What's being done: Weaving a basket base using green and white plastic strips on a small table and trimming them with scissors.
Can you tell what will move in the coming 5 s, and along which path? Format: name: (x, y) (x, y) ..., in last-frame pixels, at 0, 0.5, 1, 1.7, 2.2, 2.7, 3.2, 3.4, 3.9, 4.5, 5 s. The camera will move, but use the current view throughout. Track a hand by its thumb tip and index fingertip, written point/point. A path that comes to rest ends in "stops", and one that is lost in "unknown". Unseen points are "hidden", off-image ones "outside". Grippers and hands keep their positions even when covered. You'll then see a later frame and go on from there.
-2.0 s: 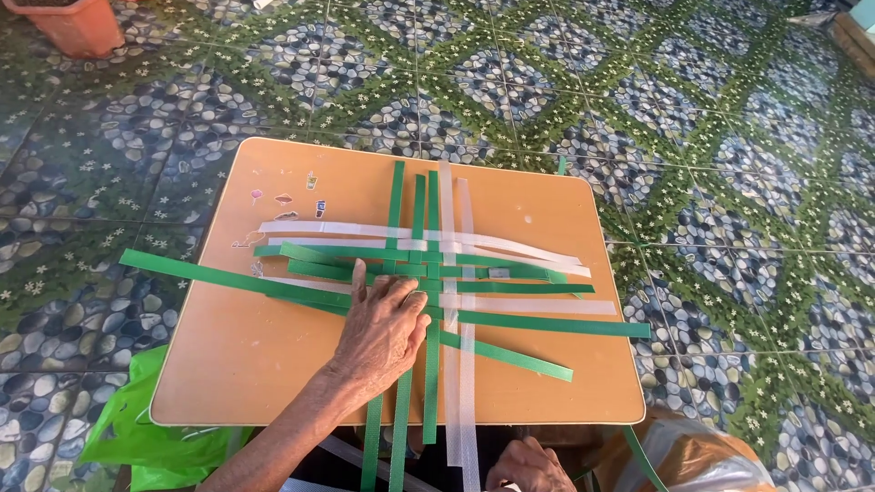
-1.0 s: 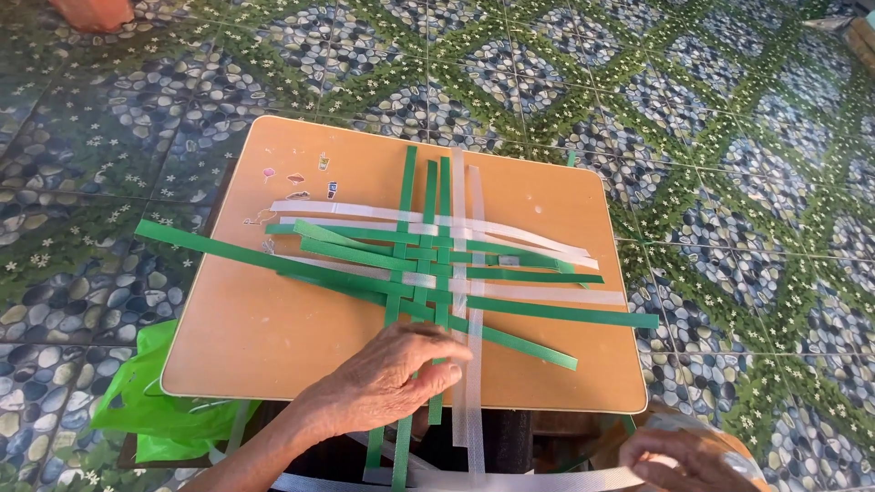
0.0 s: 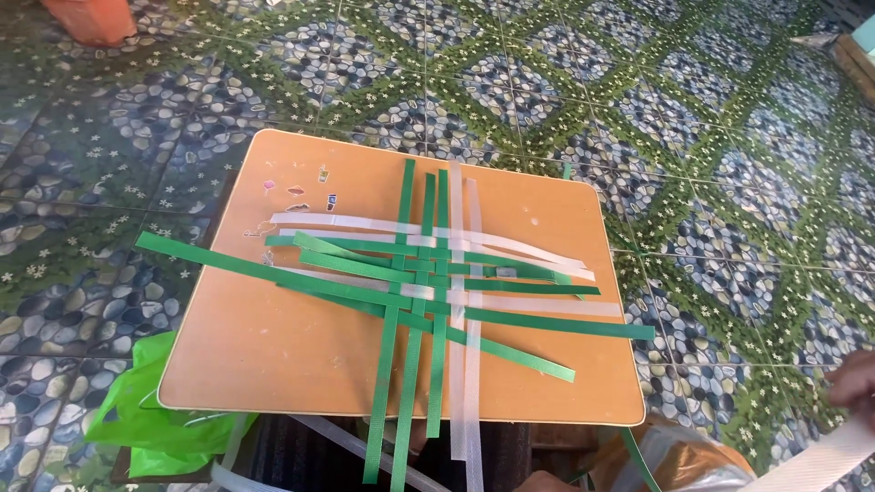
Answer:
loose white plastic strip: (807, 467) (516, 257) (447, 150) (425, 213) (437, 232) (442, 233) (441, 234) (442, 233) (449, 244) stops
right hand: (857, 429)/(817, 397) (681, 291)/(671, 286) (521, 155)/(523, 155) (480, 261)/(477, 214) (471, 283)/(477, 225) (471, 284)/(474, 234) (493, 274)/(486, 266) (495, 270)/(486, 272) (486, 274)/(481, 284) (503, 293)/(489, 290) (499, 309)/(500, 326)

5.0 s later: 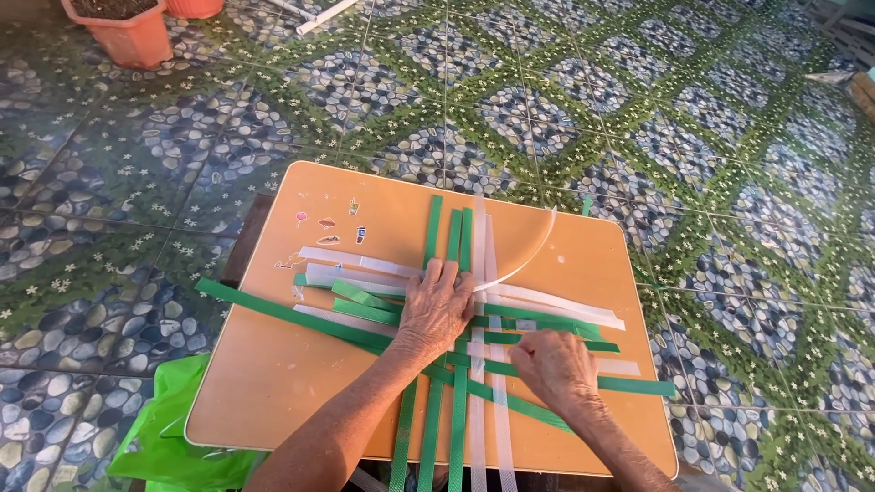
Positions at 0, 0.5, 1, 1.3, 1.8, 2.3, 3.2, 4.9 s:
right hand: (528, 356)/(528, 373) (516, 335)/(513, 335) (510, 340)/(510, 336) (509, 327)/(512, 338) (505, 326)/(505, 332) (515, 303)/(511, 312) (510, 302)/(507, 301) unknown

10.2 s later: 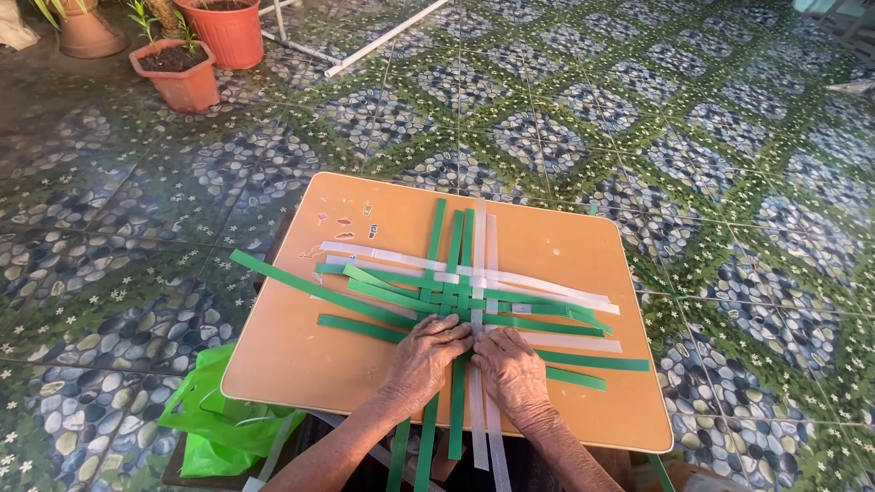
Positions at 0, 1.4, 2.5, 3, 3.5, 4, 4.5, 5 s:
black scissors: hidden hidden hidden hidden hidden (648, 343) (545, 330) (536, 338)
left hand: (444, 351)/(474, 339) (454, 360)/(475, 344) (454, 366)/(464, 358) (441, 351)/(446, 329) (504, 364)/(490, 310) (456, 310)/(458, 274) (432, 312)/(438, 283) (433, 319)/(440, 294)
right hand: (478, 350)/(477, 346) (545, 352)/(538, 339) unknown

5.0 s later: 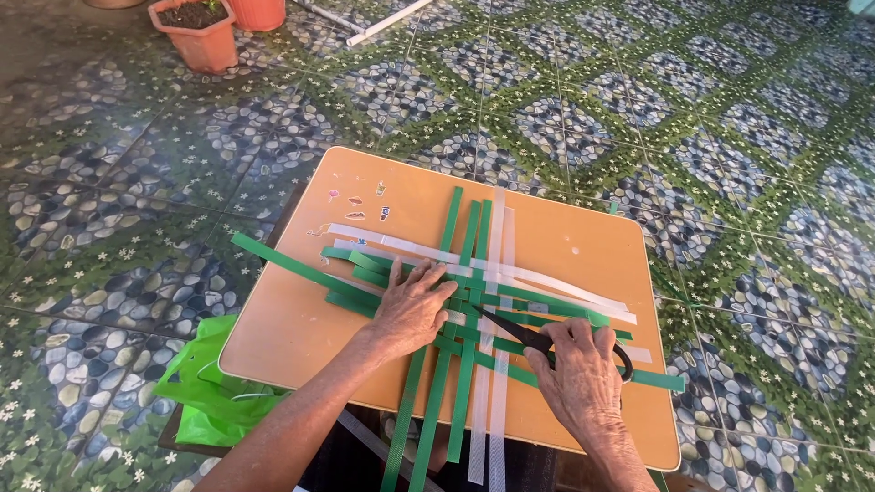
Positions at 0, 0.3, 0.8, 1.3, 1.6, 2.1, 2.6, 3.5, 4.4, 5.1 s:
black scissors: (550, 343) (548, 346) (545, 331) (546, 347) (538, 340) (545, 336) (555, 343) (539, 287) (520, 263) (528, 257)
left hand: (442, 312)/(452, 286) (443, 316)/(452, 288) (444, 317)/(452, 291) (444, 316)/(452, 290) (442, 312)/(452, 289) (441, 312)/(451, 290) (439, 310)/(452, 289) (448, 315)/(455, 287) (457, 318)/(464, 289) (530, 364)/(508, 323)
right hand: (530, 352)/(546, 335) (532, 355)/(545, 339) (536, 341)/(541, 329) (532, 355)/(537, 340) (526, 349)/(529, 330) (534, 343)/(536, 326) (545, 350)/(546, 336) (530, 292)/(526, 281) (509, 258)/(506, 261) (515, 259)/(502, 266)

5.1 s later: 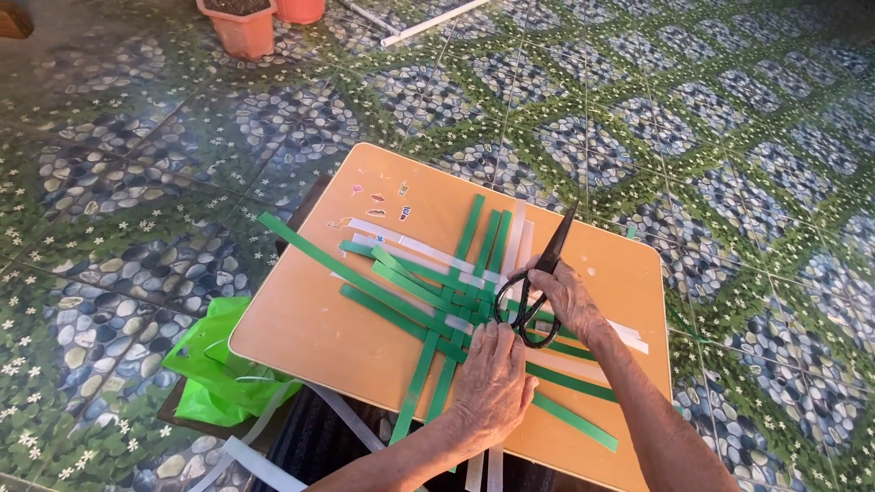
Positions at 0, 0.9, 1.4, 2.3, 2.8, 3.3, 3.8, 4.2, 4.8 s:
black scissors: (543, 273) (531, 257) (521, 246) (446, 257) (444, 258) (441, 268) (441, 283) (440, 268) (451, 269)
left hand: (534, 382)/(516, 337) (524, 353)/(523, 329) (531, 362)/(529, 323) (550, 358)/(529, 311) (553, 364)/(530, 311) (552, 368)/(528, 311) (549, 360)/(529, 309) stops
right hand: (529, 274)/(516, 280) (521, 253)/(519, 256) (502, 238)/(505, 239) (427, 238)/(423, 242) (426, 242)/(420, 244) (422, 251)/(416, 257) (423, 263)/(428, 270) (425, 249)/(419, 253) (427, 250)/(428, 258)

